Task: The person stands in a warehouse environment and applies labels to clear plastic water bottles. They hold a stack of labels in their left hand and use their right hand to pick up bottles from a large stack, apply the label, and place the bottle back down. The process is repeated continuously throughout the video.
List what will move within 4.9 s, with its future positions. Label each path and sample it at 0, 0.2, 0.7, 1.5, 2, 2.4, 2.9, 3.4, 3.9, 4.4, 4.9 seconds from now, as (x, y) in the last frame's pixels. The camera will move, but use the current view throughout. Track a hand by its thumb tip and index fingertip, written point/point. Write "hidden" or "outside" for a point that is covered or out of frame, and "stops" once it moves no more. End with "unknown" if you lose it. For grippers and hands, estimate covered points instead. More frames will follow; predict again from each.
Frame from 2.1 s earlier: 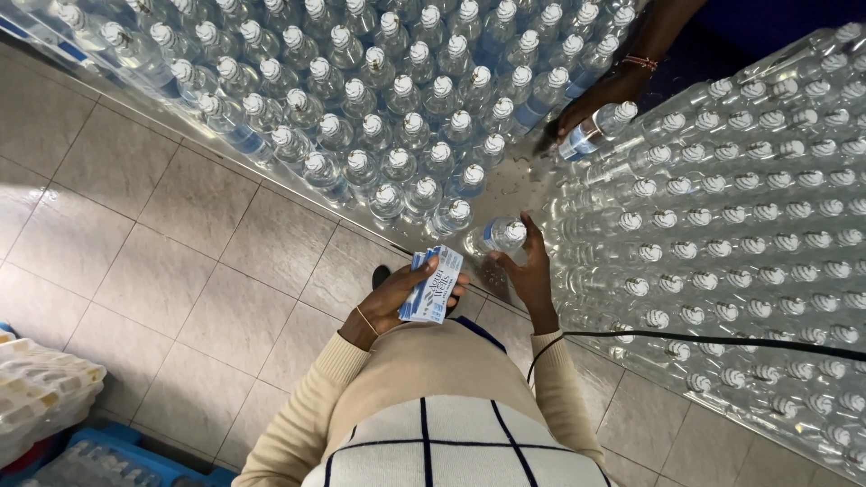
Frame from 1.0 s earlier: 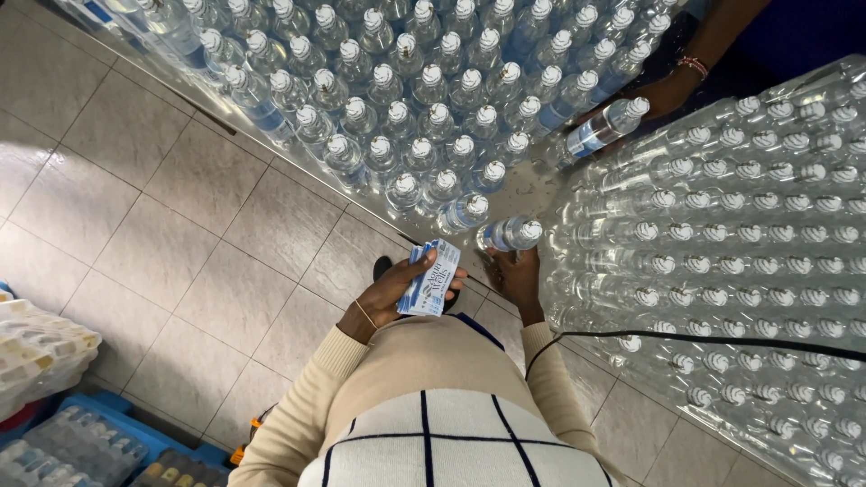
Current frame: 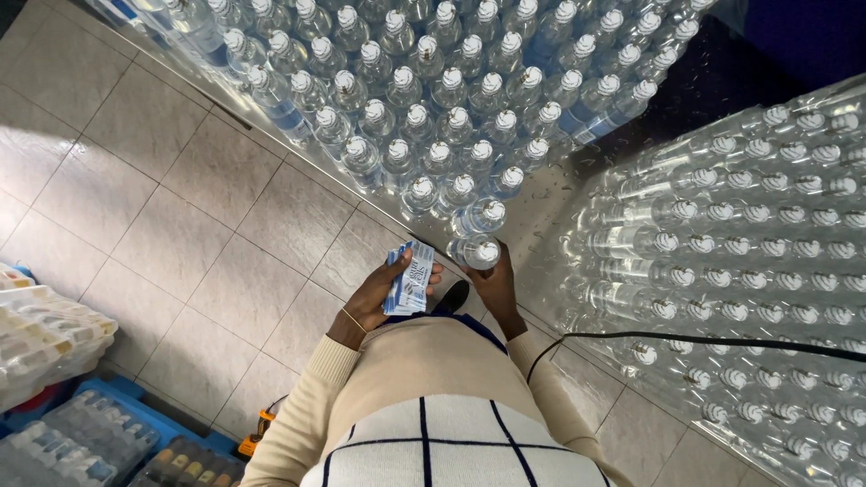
stack of blue and white labels: (410, 279) (404, 270) (387, 257) (455, 307) (498, 306) (457, 303) (447, 276) (488, 276) (519, 303) (495, 290) (488, 287)
clear water bottle with white cap: (474, 252) (457, 243) (442, 227) stops
clear water bottle with white cap: hidden hidden hidden (633, 240) (536, 246) stops
blue and white sleeve label: hidden hidden hidden hidden hidden hidden hidden hidden (532, 300) (564, 243) (570, 248)
left hand: (411, 250)/(432, 263) (406, 239)/(428, 254) (395, 221)/(417, 244) (468, 277)/(487, 303) (510, 278)/(527, 293) (464, 274)/(487, 287) (449, 243)/(476, 258) (498, 245)/(519, 262) (546, 281)/(550, 300) (513, 259)/(526, 281) (506, 257)/(521, 280)
right hand: (460, 266)/(486, 241) (442, 258)/(473, 242) (427, 239)/(459, 232) (641, 231)/(669, 236) (541, 241)/(561, 235) (557, 139)/(556, 116) (538, 123)/(543, 90) (598, 189)/(596, 173) (551, 287)/(555, 263) (586, 241)/(592, 226) (593, 246)/(601, 231)

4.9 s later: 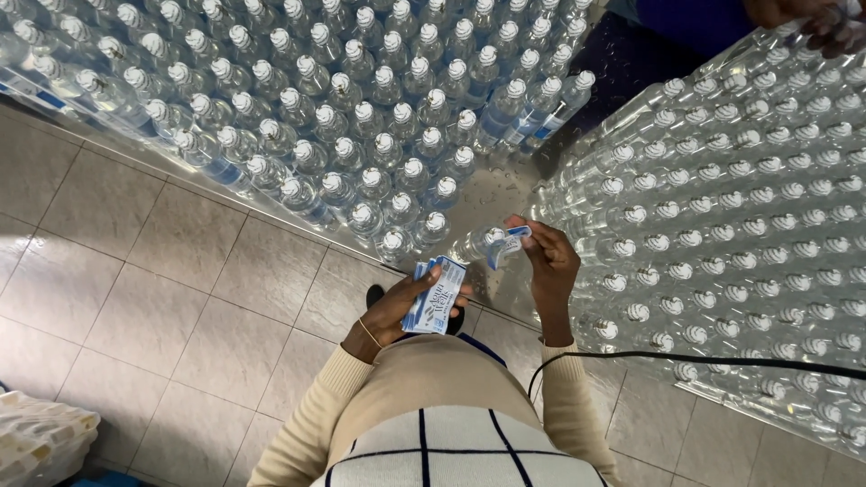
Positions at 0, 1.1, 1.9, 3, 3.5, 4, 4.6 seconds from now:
stack of blue and white labels: (433, 296) (439, 277) (421, 295) (402, 303) (399, 301) (429, 297) (436, 302)
clear water bottle with white cap: (478, 245) (485, 244) (477, 244) (489, 134) (478, 109) stops
blue and white sleeve label: (503, 243) (492, 242) (474, 245) (485, 141) hidden hidden hidden
left hand: (442, 264)/(464, 283) (432, 247)/(466, 254) (413, 266)/(444, 275) (394, 274)/(428, 282) (392, 269)/(422, 277) (427, 267)/(456, 282) (436, 275)/(464, 290)
right hand: (524, 237)/(528, 222) (504, 259)/(512, 228) (461, 264)/(484, 232) (490, 144)/(501, 147) (469, 148)/(482, 128) (463, 189)/(467, 179) (589, 179)/(605, 183)

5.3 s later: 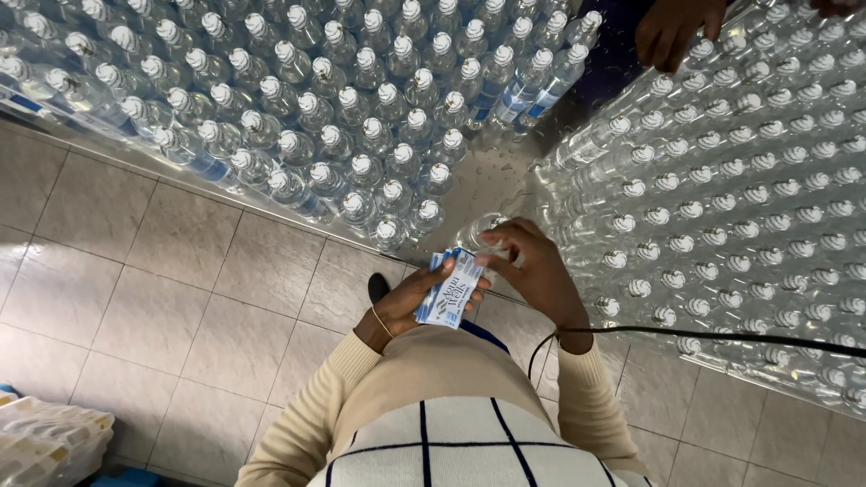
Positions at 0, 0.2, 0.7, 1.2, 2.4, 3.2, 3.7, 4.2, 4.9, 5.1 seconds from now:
stack of blue and white labels: (451, 288) (453, 293) (458, 295) (451, 288) (436, 284) (420, 287) (412, 295) (409, 296) (419, 291) (425, 290)
clear water bottle with white cap: (482, 233) (485, 233) (485, 233) (485, 233) (486, 232) (480, 232) (484, 187) (483, 113) stops
blue and white sleeve label: hidden (462, 296) (471, 296) (500, 261) (489, 231) (476, 234) (481, 190) (480, 120) stops
left hand: (456, 257)/(483, 273) (469, 263)/(487, 279) (471, 270)/(493, 285) (458, 257)/(482, 275) (437, 253)/(464, 268) (418, 253)/(447, 268) (411, 263)/(439, 275) (409, 263)/(438, 277) (418, 263)/(449, 279) (427, 259)/(453, 277)
right hand: (478, 259)/(481, 235) (475, 277)/(475, 249) (487, 274)/(487, 248) (523, 240)/(523, 227) (487, 252)/(517, 198) (468, 254)/(487, 230) (470, 209)/(497, 183) (474, 154)/(498, 129) (587, 119)/(631, 106) (577, 130)/(589, 122)

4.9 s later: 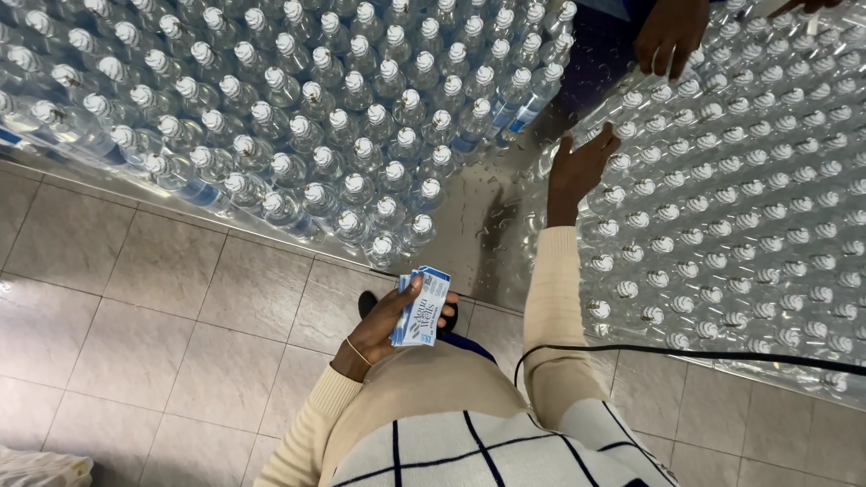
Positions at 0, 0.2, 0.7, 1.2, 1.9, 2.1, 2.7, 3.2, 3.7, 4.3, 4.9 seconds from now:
stack of blue and white labels: (421, 307) (427, 306) (446, 308) (453, 315) (438, 309) (436, 311) (434, 313) (431, 308) (424, 306) (420, 309) (421, 297)
clear water bottle with white cap: hidden (556, 159) (483, 242) (482, 246) (482, 246) (482, 246) (485, 240) (481, 242) (481, 241) (477, 199) (465, 161)
blue and white sleeve label: hidden hidden hidden (464, 314) (496, 243) (496, 241) (493, 234) (484, 241) (479, 242) (473, 202) (461, 168)
left hand: (419, 280)/(449, 293) (428, 276)/(454, 291) (449, 278)/(475, 293) (465, 287)/(486, 302) (440, 282)/(467, 296) (438, 282)/(465, 295) (438, 282)/(461, 296) (429, 275)/(458, 292) (423, 273)/(452, 289) (419, 274)/(447, 289) (418, 267)/(447, 277)
right hand: (569, 135)/(608, 122) (561, 145)/(571, 138) (488, 235)/(493, 221) (473, 299)/(471, 269) (517, 232)/(518, 216) (519, 233)/(519, 217) (486, 252)/(516, 228) (472, 257)/(505, 225) (464, 260)/(485, 236) (457, 216)/(481, 197) (470, 198)/(497, 181)

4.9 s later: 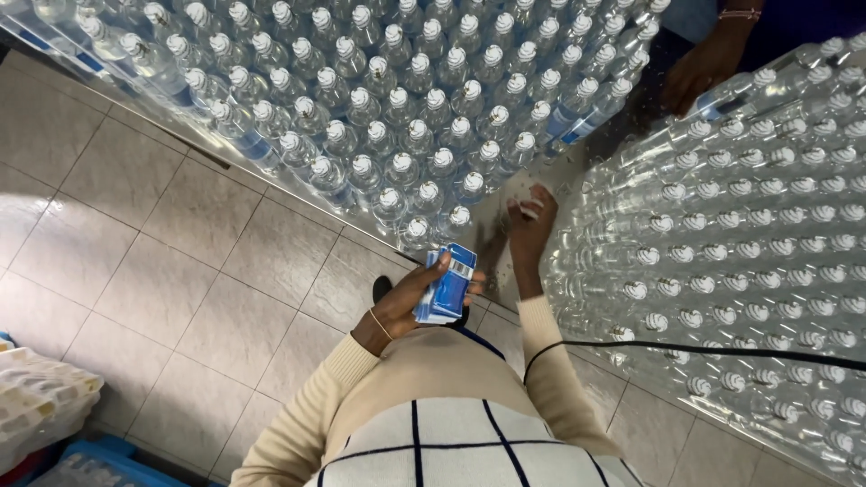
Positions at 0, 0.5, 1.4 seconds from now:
stack of blue and white labels: (447, 284) (485, 274) (484, 272)
left hand: (450, 253)/(475, 269) (494, 247)/(500, 264) (493, 238)/(499, 253)
right hand: (511, 197)/(541, 185) (490, 305)/(494, 270) (522, 267)/(513, 260)

